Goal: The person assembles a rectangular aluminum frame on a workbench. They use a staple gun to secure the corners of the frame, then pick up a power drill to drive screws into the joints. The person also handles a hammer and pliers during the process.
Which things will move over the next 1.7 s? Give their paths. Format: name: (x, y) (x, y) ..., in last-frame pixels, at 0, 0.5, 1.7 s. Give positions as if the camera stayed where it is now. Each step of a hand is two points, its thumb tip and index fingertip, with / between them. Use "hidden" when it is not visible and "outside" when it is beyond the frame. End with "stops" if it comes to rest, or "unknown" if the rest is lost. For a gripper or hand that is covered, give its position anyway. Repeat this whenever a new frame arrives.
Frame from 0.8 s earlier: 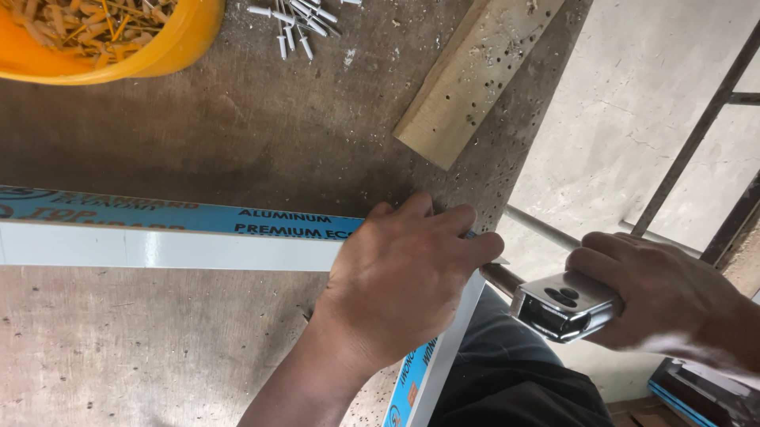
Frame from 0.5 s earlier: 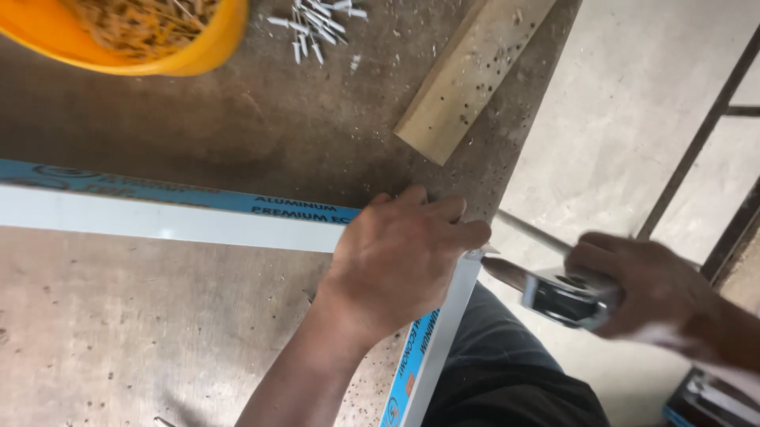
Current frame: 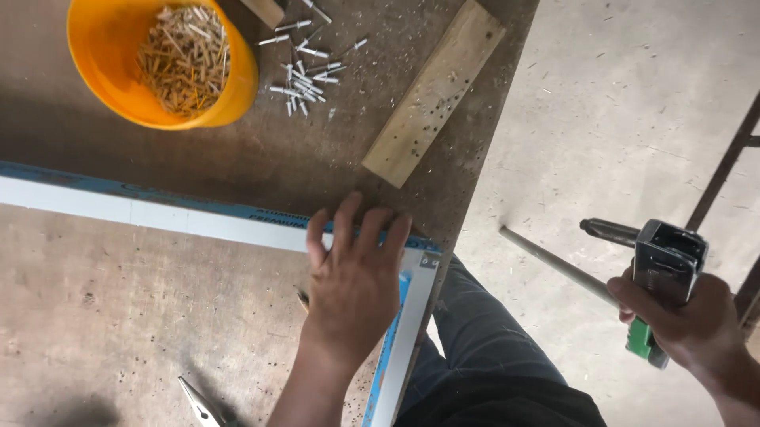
hand rivet gun with green grip: (663, 285) (666, 254) (533, 240)
left hand: (404, 253)/(408, 231) (405, 263)/(428, 237) outside/(254, 425)
right hand: (616, 282)/(620, 291) (632, 258)/(634, 274) (517, 276)/(513, 275)

